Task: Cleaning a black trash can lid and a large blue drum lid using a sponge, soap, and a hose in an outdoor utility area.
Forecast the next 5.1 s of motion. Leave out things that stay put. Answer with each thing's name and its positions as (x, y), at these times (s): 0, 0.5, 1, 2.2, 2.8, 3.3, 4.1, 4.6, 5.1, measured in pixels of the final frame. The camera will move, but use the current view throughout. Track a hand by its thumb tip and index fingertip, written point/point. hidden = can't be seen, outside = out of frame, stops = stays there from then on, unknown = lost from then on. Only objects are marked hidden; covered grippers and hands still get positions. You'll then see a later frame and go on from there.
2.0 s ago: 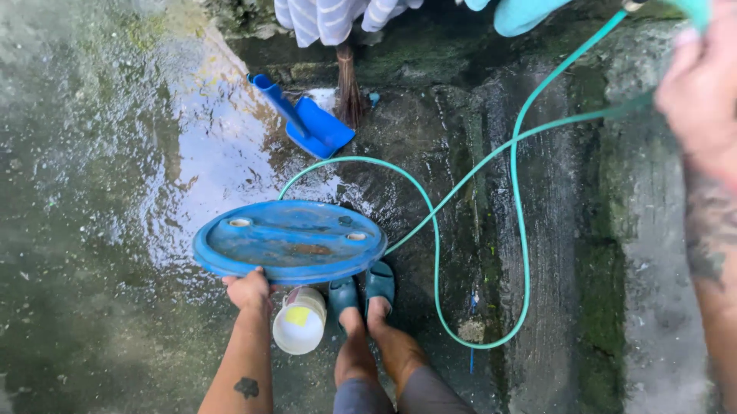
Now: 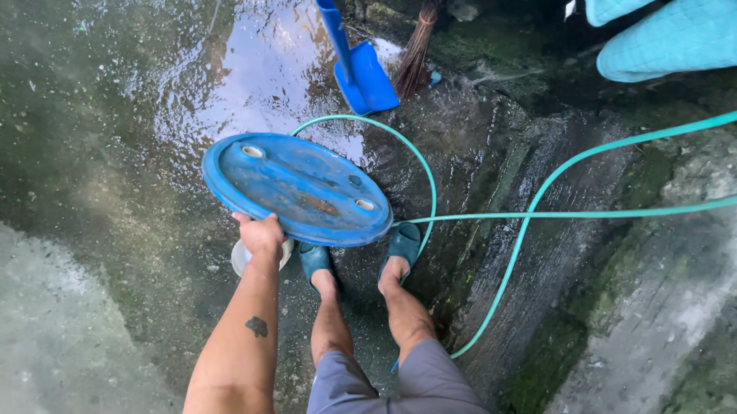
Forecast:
green garden hose: hidden (528, 222) (508, 226) (465, 249) (487, 243) (489, 240) (486, 236) (485, 234) (491, 243)
left hand: (274, 217)/(233, 214) (279, 218)/(239, 215) (280, 220)/(238, 215) (276, 215)/(244, 210) (273, 212)/(244, 205) (274, 215)/(246, 208) stops

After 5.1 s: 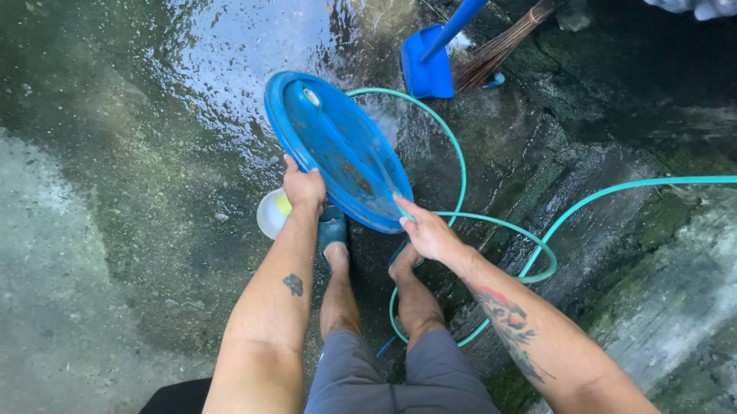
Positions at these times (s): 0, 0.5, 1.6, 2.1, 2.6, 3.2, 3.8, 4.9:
blue drum lid: (340, 152) (326, 140) (338, 130) hidden hidden (397, 181) (389, 198) (333, 135)
green garden hose: (541, 244) (522, 248) (378, 257) hidden hidden (468, 288) (470, 309) (411, 291)
black trash can: (177, 398) (177, 398) (177, 398) outside outside outside (110, 98) (162, 133)
left hand: (316, 171)/(284, 155) (335, 161)/(302, 148) outside outside outside (89, 344)/(84, 338) (180, 193)/(176, 185) (372, 168)/(360, 157)
right hand: (404, 221)/(398, 196) (374, 216)/(374, 190) (356, 120)/(364, 105) unknown

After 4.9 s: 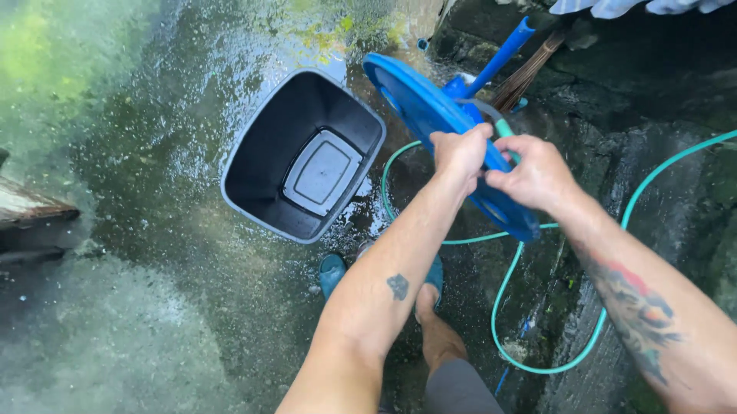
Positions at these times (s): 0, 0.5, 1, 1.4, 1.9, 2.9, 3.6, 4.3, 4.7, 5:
blue drum lid: (438, 121) (403, 119) (320, 141) (312, 142) (342, 142) (374, 136) stops
green garden hose: (557, 225) (514, 232) (531, 233) (482, 235) (504, 256) (573, 258) (600, 255) (577, 304) (589, 318) (627, 307)
left hand: (489, 126)/(465, 132) (361, 179)/(368, 154) (279, 235)/(289, 204) (275, 238)/(276, 233) (288, 242)/(270, 237) (394, 260)/(392, 257) (393, 226)/(393, 229) (360, 202)/(356, 194) (422, 213)/(420, 207) (464, 184)/(461, 175)
right hand: (491, 178)/(495, 152) (495, 175)/(493, 166) (457, 200)/(447, 191) (419, 217)/(408, 209) (391, 252)/(381, 248) (435, 287)/(437, 277) (436, 278)/(440, 269) (429, 243)/(438, 240) (468, 243)/(476, 238) (521, 246)/(529, 240)

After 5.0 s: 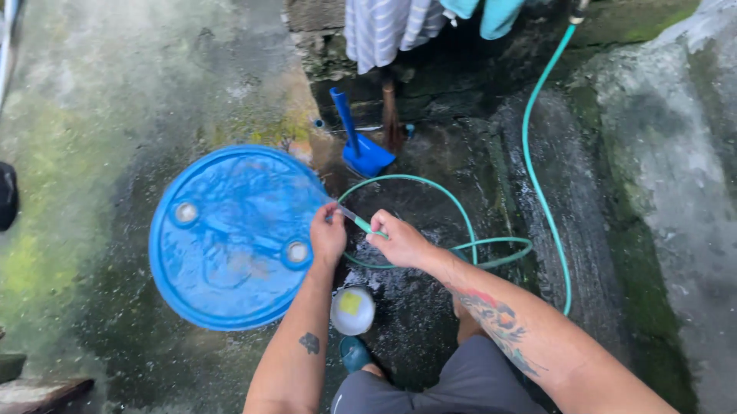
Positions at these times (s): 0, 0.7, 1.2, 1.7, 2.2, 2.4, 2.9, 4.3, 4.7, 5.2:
green garden hose: (474, 244) (507, 248) (505, 234) (506, 235) (493, 237) (505, 232) (553, 158) (593, 111) (543, 160) (477, 214)
left hand: (339, 212)/(337, 207) (427, 215)/(425, 213) (418, 227)/(416, 225) (417, 224)/(415, 220) (523, 187)/(529, 191) (551, 159)/(553, 171) (608, 94)/(597, 114) (649, 47)/(629, 37) (506, 121)/(494, 117) (423, 188)/(413, 185)
right hand: (370, 238)/(377, 231) (486, 221)/(488, 210) (495, 223)/(492, 214) (482, 210)/(480, 202) (501, 133)/(495, 127) (527, 96)/(519, 101) (568, 13)/(560, 20) outside outside (583, 13)/outside

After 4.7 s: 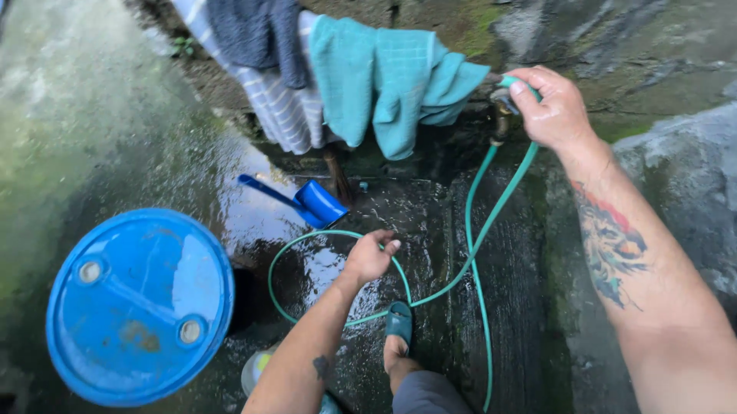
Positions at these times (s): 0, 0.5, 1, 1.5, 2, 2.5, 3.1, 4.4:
blue drum lid: (139, 307) (139, 307) (139, 307) (139, 307) (139, 307) (160, 322) (148, 327) (170, 317)
green garden hose: (473, 253) (401, 308) stops
left hand: (398, 244)/(391, 234) (308, 307)/(303, 299) outside outside outside outside (81, 399)/(80, 391) (112, 406)/(116, 407)
right hand: (514, 86)/(510, 79) (456, 159)/(463, 133) (291, 305)/(287, 285) (261, 369)/(257, 348) (261, 356)/(269, 337) (253, 363)/(277, 348) (248, 355)/(253, 352) (236, 341)/(243, 336)

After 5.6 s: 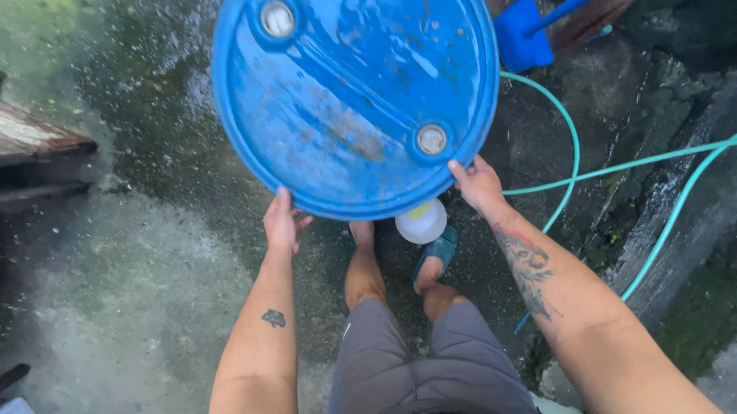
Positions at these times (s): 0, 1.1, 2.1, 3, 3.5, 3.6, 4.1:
blue drum lid: (356, 86) (365, 164) (365, 164) (367, 74) stops
yellow sponge: (419, 212) hidden (439, 193) (308, 157) (300, 153) (328, 143) (331, 166)
left hand: (281, 194)/(292, 193) (400, 243)/(397, 237) (301, 203)/(315, 195) (277, 171)/(289, 170) stops
right hand: (453, 164)/(457, 159) (402, 225)/(401, 213) (425, 201)/(427, 188) (312, 170)/(302, 161) (301, 158)/(291, 148) (322, 155)/(314, 147) (326, 178)/(323, 170)

